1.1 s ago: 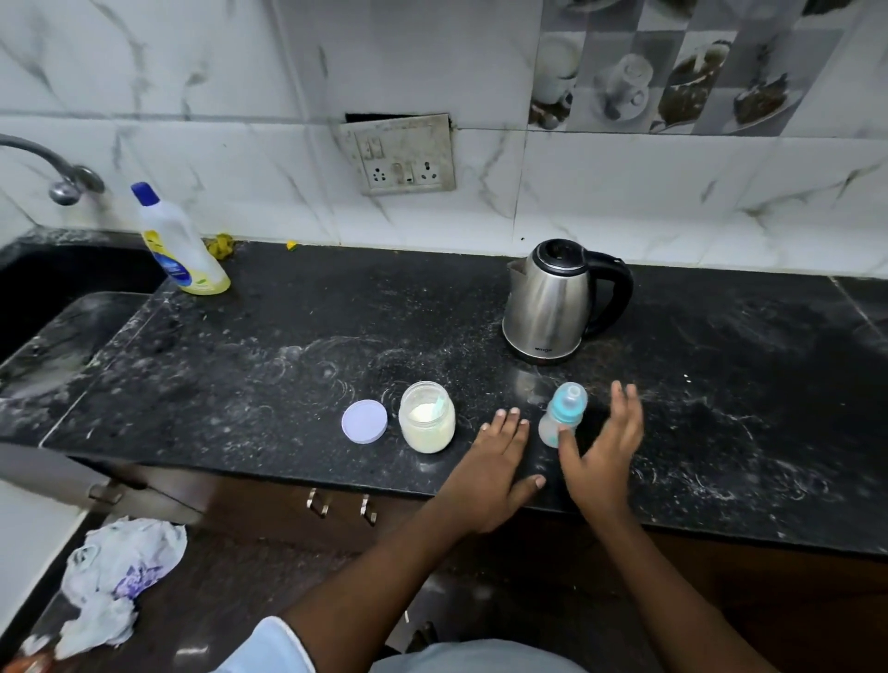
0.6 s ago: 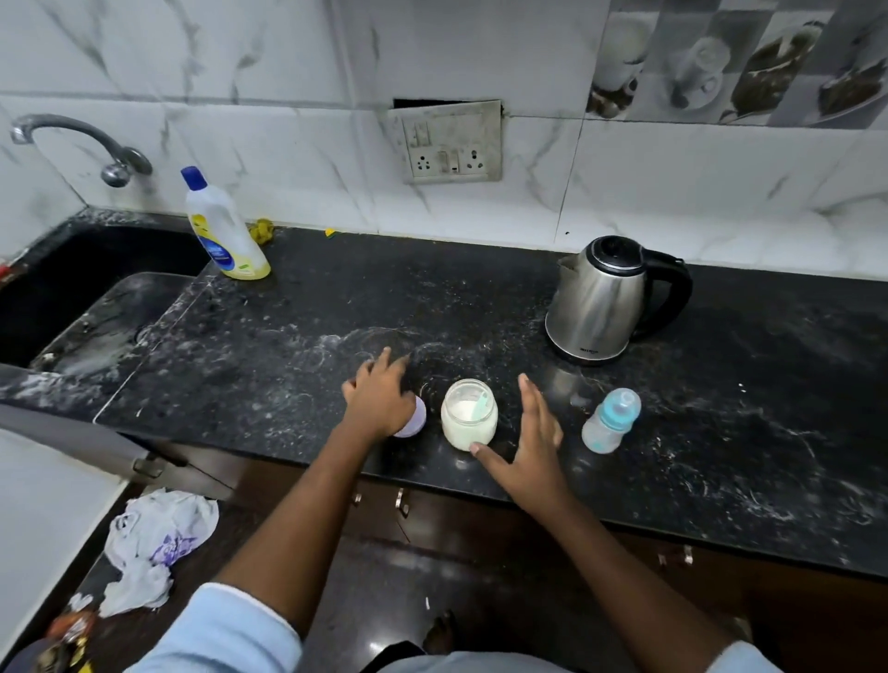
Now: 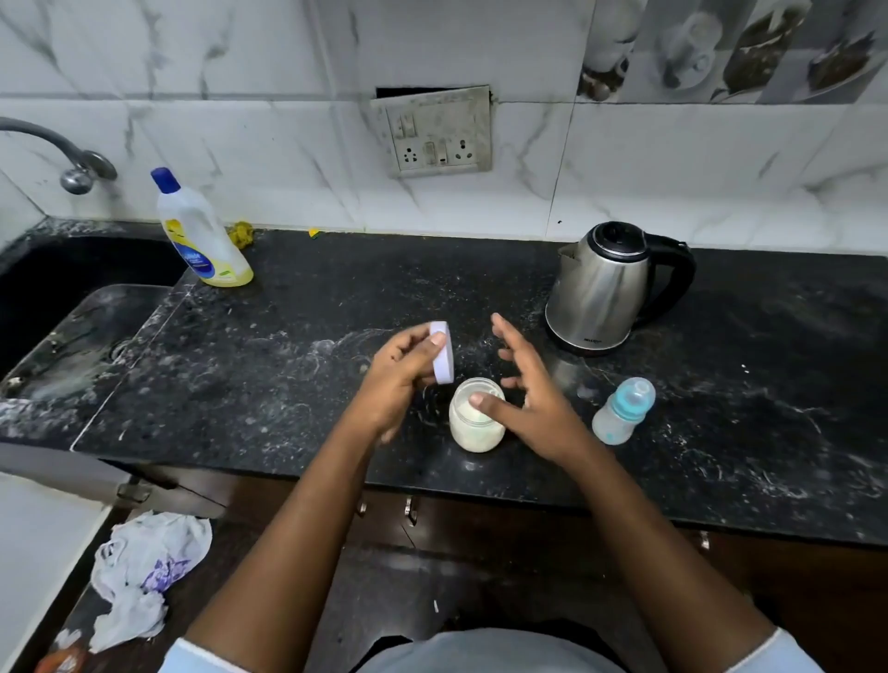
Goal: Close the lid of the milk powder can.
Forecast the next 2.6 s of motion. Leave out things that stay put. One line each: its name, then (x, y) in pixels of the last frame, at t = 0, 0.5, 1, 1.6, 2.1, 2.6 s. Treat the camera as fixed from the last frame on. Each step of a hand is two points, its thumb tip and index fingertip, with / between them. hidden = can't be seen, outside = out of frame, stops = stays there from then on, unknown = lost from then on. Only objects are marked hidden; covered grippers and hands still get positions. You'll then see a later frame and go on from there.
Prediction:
round lavender jar lid: (441, 352) (498, 376) (474, 403) stops
left hand: (441, 341)/(441, 336) (420, 357)/(432, 350) (488, 436)/(464, 390) (490, 437)/(466, 387) (486, 440)/(469, 393) (482, 442)/(464, 389)
right hand: (474, 395)/(497, 318) (482, 399)/(484, 337) (483, 428)/(448, 380) (471, 399)/(499, 385) (470, 430)/(445, 377) (462, 427)/(457, 385)

